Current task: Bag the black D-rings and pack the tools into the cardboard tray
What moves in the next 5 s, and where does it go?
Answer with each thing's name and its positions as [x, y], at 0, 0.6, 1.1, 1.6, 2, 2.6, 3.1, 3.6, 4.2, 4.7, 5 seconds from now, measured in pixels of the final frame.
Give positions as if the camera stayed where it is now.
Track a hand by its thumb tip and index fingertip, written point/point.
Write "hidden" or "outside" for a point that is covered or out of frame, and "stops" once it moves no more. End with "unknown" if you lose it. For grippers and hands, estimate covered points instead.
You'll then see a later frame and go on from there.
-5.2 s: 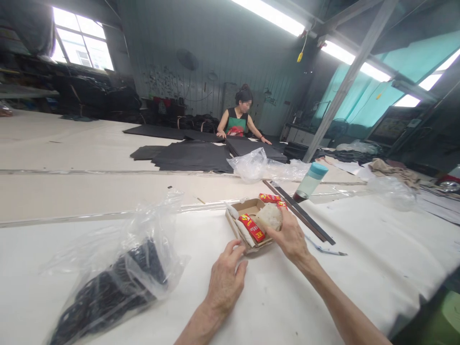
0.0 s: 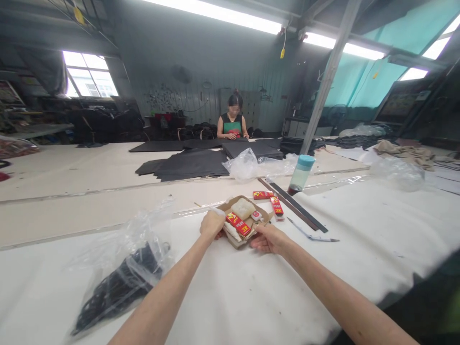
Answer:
shallow cardboard tray: [241, 221] [236, 241] [222, 288] [223, 286] [221, 286] [220, 285] [223, 285] [221, 283] [225, 281] [233, 274] [234, 274]
beige waxy block: [243, 208] [236, 223] [223, 259] [222, 250] stops
small white glue bottle with red label: [257, 216] [252, 231] [243, 272] [243, 270] [243, 270] [243, 270] [243, 270] hidden hidden hidden hidden
left hand: [222, 218]/[222, 225] [209, 240]/[208, 238] [182, 281]/[184, 279] [184, 281]/[182, 281] [183, 282]/[183, 281] [190, 277]/[186, 282] [188, 295]/[182, 287] [253, 260]/[259, 266] [254, 264]/[257, 272] [256, 265]/[260, 267] [260, 267]/[262, 267]
right hand: [251, 225]/[249, 234] [248, 253]/[246, 260] [236, 305]/[243, 323] [268, 268]/[269, 280] [258, 265]/[260, 277] [250, 264]/[258, 274] [262, 265]/[266, 279] [273, 273]/[273, 280] [268, 274]/[262, 278] [263, 272]/[256, 275] [264, 272]/[256, 275]

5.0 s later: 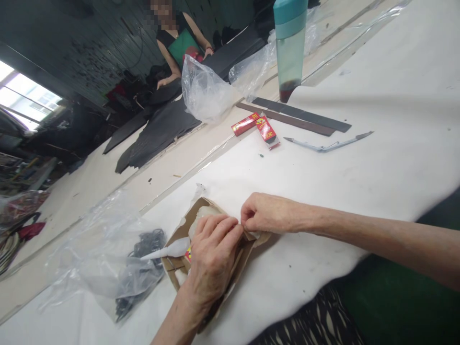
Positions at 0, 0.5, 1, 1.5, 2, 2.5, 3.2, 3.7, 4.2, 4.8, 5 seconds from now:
shallow cardboard tray: [208, 257] [208, 262] [208, 262] [210, 260] [208, 262] [207, 262] [207, 262] [207, 264] [205, 266] [202, 270] [205, 271]
left hand: [244, 232]/[247, 229] [245, 233]/[248, 231] [245, 234]/[249, 230] [244, 234]/[248, 229] [243, 234]/[248, 230] [246, 235]/[249, 229] [245, 235]/[248, 228] [243, 231]/[248, 232] [237, 234]/[245, 238] [249, 249]/[252, 242] [266, 252]/[255, 253]
right hand: [254, 229]/[248, 235] [252, 231]/[250, 237] [252, 232]/[250, 232] [253, 230]/[251, 235] [254, 231]/[250, 236] [254, 230]/[251, 236] [253, 229]/[250, 235] [252, 233]/[251, 234] [262, 207]/[261, 212] [273, 228]/[273, 231] [280, 233]/[279, 238]

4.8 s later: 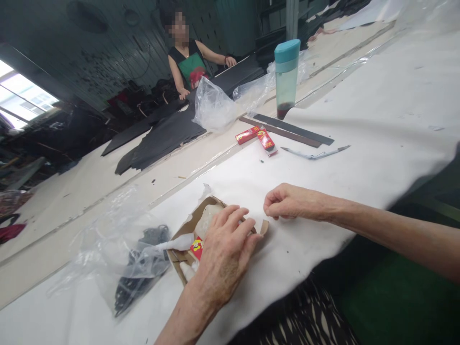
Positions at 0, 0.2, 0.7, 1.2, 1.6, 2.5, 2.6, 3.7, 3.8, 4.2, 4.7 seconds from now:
shallow cardboard tray: [213, 249] [215, 252] [214, 251] [222, 250] [225, 242] [223, 244] [223, 245] [218, 251] stops
left hand: [254, 232]/[256, 228] [268, 236]/[258, 238] [251, 222]/[253, 230] [244, 226]/[254, 228] [241, 234]/[252, 231] [239, 235]/[250, 230] [239, 235]/[250, 231] [242, 232]/[251, 230] [242, 231]/[251, 230] [241, 231]/[252, 225] [257, 228]/[261, 240]
right hand: [274, 216]/[274, 219] [280, 220]/[279, 225] [270, 228]/[268, 234] [264, 225]/[263, 231] [260, 228]/[256, 233] [259, 230]/[254, 235] [258, 231]/[253, 235] [257, 232]/[257, 235] [256, 232]/[256, 235] [259, 230]/[255, 234] [268, 233]/[266, 239]

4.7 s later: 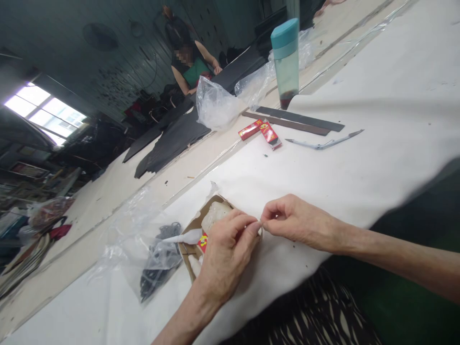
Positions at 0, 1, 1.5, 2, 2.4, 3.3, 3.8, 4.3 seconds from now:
shallow cardboard tray: [217, 247] [219, 250] [221, 248] [216, 253] [214, 258] [213, 257] [214, 256] [212, 259]
left hand: [257, 224]/[262, 235] [257, 216]/[259, 229] [261, 221]/[266, 231] [267, 236]/[271, 255] [266, 249]/[265, 266] [256, 254]/[260, 265] [255, 254]/[260, 262] [260, 249]/[264, 263]
right hand: [269, 228]/[268, 234] [264, 221]/[262, 230] [272, 220]/[272, 230] [268, 235]/[269, 246] [262, 247]/[264, 260] [264, 246]/[258, 257] [267, 250]/[259, 256] [264, 240]/[263, 252]

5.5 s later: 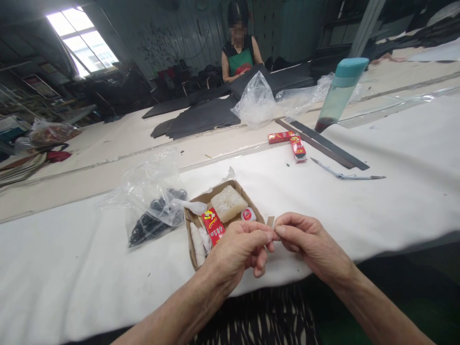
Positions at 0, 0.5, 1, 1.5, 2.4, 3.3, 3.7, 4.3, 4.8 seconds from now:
left hand: [278, 237]/[276, 245] [276, 235]/[273, 251] [275, 236]/[272, 250] [273, 238]/[272, 246] [274, 237]/[275, 242] [267, 229]/[273, 237] [265, 236]/[273, 243] [266, 241]/[276, 242] [270, 242]/[278, 243]
right hand: [277, 229]/[279, 237] [274, 230]/[279, 239] [276, 234]/[274, 245] [278, 237]/[273, 246] [275, 231]/[274, 242] [271, 228]/[275, 239] [268, 232]/[278, 242] [272, 236]/[280, 243] [276, 239]/[281, 246]

